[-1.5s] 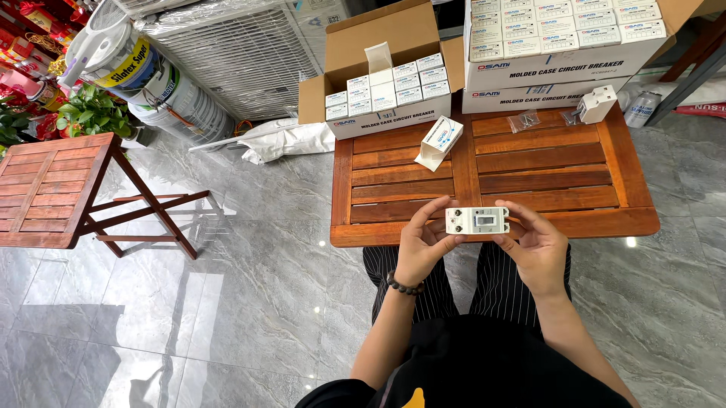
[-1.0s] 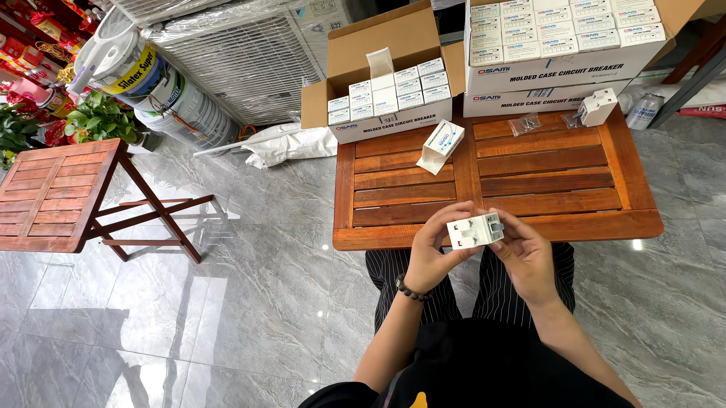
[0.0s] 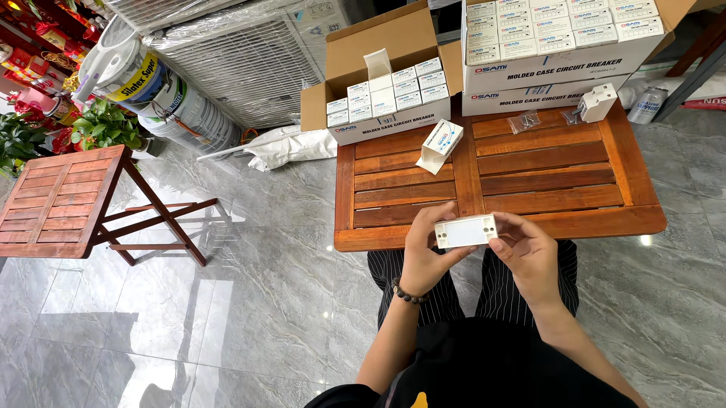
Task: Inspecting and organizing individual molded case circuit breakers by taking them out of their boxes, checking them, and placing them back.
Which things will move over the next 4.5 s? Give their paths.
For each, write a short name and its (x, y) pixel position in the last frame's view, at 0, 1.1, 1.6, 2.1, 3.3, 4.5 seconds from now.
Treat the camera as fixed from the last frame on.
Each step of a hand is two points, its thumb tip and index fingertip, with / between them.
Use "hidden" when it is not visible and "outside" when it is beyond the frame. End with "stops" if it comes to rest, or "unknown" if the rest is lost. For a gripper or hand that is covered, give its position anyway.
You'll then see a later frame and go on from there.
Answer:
white circuit breaker: (466, 231) (475, 238) (454, 228) (441, 224) (487, 176) (465, 184)
small white breaker box: (442, 142) (442, 142) (442, 142) (438, 130) hidden (468, 195)
left hand: (474, 246)/(453, 201) (455, 237)/(457, 211) (450, 246)/(440, 217) (437, 242)/(426, 215) (476, 182)/(469, 170) (466, 194)/(460, 183)
right hand: (490, 240)/(496, 213) (509, 214)/(484, 245) (480, 176)/(470, 207) (432, 148)/(426, 152) (472, 191)/(482, 183) (476, 196)/(483, 181)

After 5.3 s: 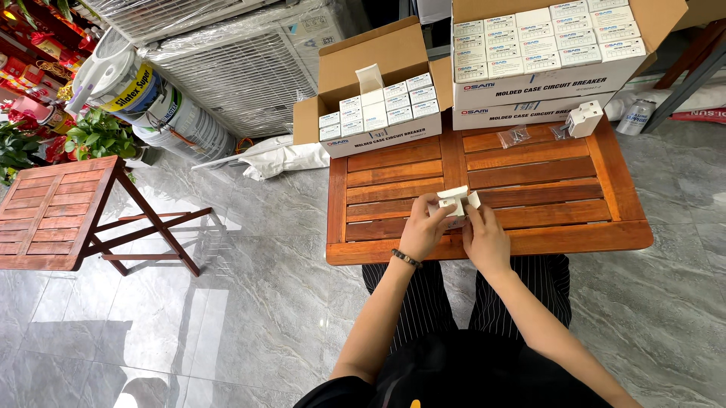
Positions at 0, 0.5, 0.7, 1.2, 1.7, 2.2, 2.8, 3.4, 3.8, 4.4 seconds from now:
white circuit breaker: (453, 207) (451, 207) (453, 184) (448, 160) stops
small white breaker box: (456, 216) (454, 213) (455, 189) (452, 165) stops
clear plastic bag of screws: (513, 136) (513, 136) (513, 136) (513, 136) (513, 136) (504, 169) (488, 226) (469, 249) stops
left hand: (453, 216)/(451, 209) (443, 224)/(441, 196) (441, 226)/(412, 197) (438, 223)/(415, 194) (437, 223)/(419, 194) (437, 224)/(421, 194) (455, 220)/(471, 222) (460, 237)/(462, 241) (461, 241)/(463, 237) (459, 248)/(458, 240)
right hand: (465, 223)/(466, 207) (453, 222)/(464, 194) (454, 201)/(465, 178) (475, 175)/(481, 147) (499, 153)/(508, 144) (510, 152)/(514, 144) (487, 222)/(481, 221) (472, 244)/(473, 245) (472, 244)/(477, 232) (475, 240)/(470, 234)

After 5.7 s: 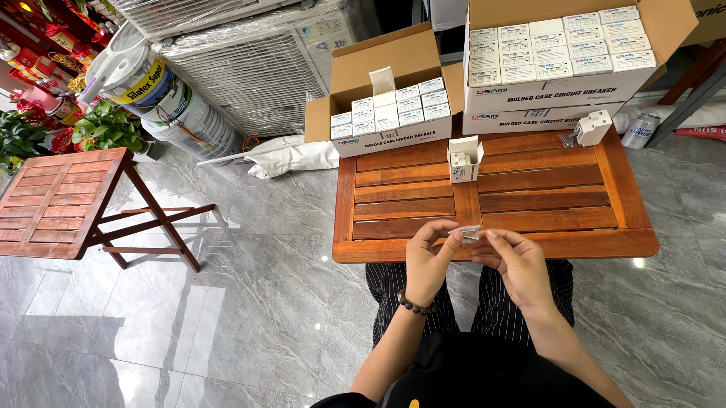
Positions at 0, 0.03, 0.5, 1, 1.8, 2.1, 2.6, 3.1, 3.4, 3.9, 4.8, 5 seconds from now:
white circuit breaker: (461, 161) (461, 161) (461, 161) (464, 173) hidden hidden (459, 206) (462, 207) hidden hidden hidden hidden
small white breaker box: (464, 167) (464, 167) (464, 167) (466, 178) (464, 202) (465, 201) (462, 211) (465, 211) (464, 210) (461, 209) (435, 206) (381, 156)
clear plastic bag of screws: (468, 235) (469, 235) (450, 232) (451, 226) hidden hidden hidden hidden hidden hidden hidden hidden
left hand: (461, 232)/(457, 225) (461, 232)/(457, 225) (444, 229)/(443, 226) (447, 226)/(443, 223) (473, 212)/(471, 207) (474, 211)/(471, 209) (438, 208)/(434, 198) (450, 203)/(458, 185) (456, 216)/(464, 200) (455, 212)/(461, 201) (427, 214)/(428, 190) (371, 167)/(370, 145)
right hand: (485, 234)/(480, 232) (487, 233)/(480, 231) (475, 173)/(474, 165) (481, 180)/(481, 167) (479, 223)/(476, 200) (479, 224)/(476, 200) (487, 212)/(484, 202) (475, 203)/(476, 189) (474, 213)/(472, 198) (469, 210)/(466, 201) (486, 192)/(491, 184) (483, 194)/(491, 185)

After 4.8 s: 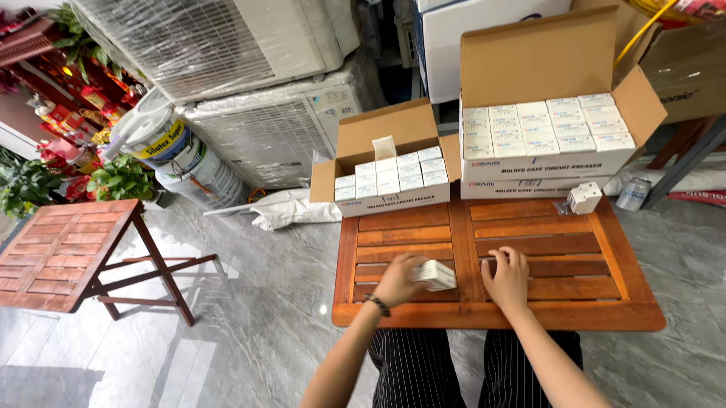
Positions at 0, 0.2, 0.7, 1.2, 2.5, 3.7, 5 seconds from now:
small white breaker box: (436, 275) (382, 224) (340, 158) (346, 166) (345, 173) stops
small white breaker box: (386, 159) (386, 159) (386, 159) (386, 159) (429, 157) (458, 227) (458, 227)
white circuit breaker: (584, 198) (584, 198) (584, 198) (584, 198) (584, 198) (584, 198) (522, 253)
left hand: (428, 282)/(428, 258) (373, 232)/(371, 212) (334, 167)/(336, 148) (336, 167)/(345, 160) (416, 175)/(409, 155) (471, 312)/(468, 293) (464, 295)/(465, 279)
right hand: (486, 260)/(490, 252) (484, 261)/(490, 252) (482, 260)/(490, 250) (480, 262)/(487, 251) (480, 261)/(487, 251) (488, 257)/(493, 252) (550, 257)/(546, 244)

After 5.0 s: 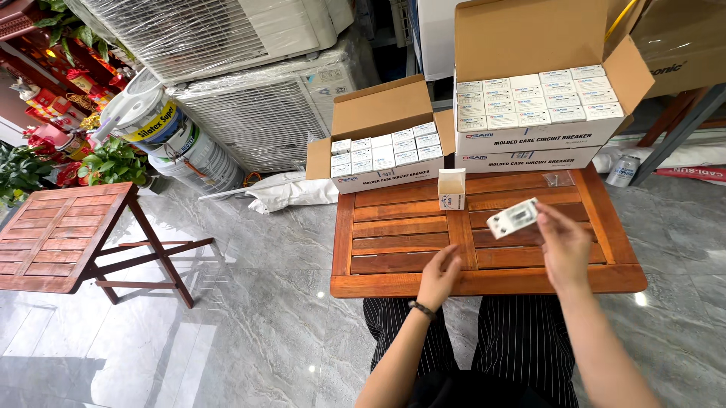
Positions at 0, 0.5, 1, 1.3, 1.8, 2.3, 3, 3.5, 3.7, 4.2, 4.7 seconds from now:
white circuit breaker: (514, 218) (491, 258) (483, 256) (477, 263) (467, 270) (468, 274) (483, 281) (483, 286) (479, 290) (482, 286) (470, 287)
left hand: (458, 259)/(459, 244) (469, 266)/(473, 253) (480, 283)/(462, 246) (482, 291)/(459, 238) (470, 268)/(470, 256) (456, 256)/(464, 256) (476, 287)/(464, 274) (480, 290)/(461, 280) (486, 294)/(461, 282) (481, 306)/(461, 269) (477, 301)/(461, 273)
right hand: (540, 218)/(538, 206) (513, 253)/(528, 231) (480, 282)/(496, 240) (477, 290)/(492, 245) (467, 295)/(480, 256) (474, 291)/(476, 255) (507, 268)/(487, 256) (504, 273)/(487, 263) (498, 276)/(483, 266) (513, 273)/(488, 256) (512, 275)/(498, 256)

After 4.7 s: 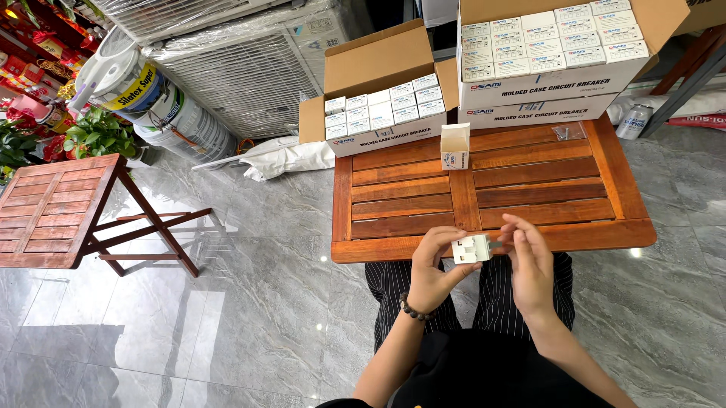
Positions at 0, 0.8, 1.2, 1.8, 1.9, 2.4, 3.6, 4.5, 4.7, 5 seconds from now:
small white breaker box: (455, 150) (455, 150) (455, 150) (455, 150) (455, 150) (455, 150) (460, 196) (462, 217) stops
white circuit breaker: (472, 248) (474, 249) (489, 243) (473, 250) (472, 249) (458, 234) (460, 216) (453, 202) (457, 204) (457, 207)
left hand: (479, 262)/(463, 234) (485, 268)/(467, 226) (480, 269)/(477, 237) (457, 251)/(451, 224) (457, 250)/(454, 225) (450, 252)/(439, 226) (454, 225)/(444, 206) (453, 210)/(442, 188) (455, 214)/(448, 189) (458, 217)/(457, 201)
right hand: (517, 234)/(502, 216) (496, 248)/(483, 230) (528, 231)/(488, 232) (505, 234)/(476, 261) (504, 231)/(479, 264) (495, 196)/(482, 242) (459, 215)/(464, 201) (466, 220)/(474, 201) (472, 215)/(473, 202) (474, 209)/(473, 207)

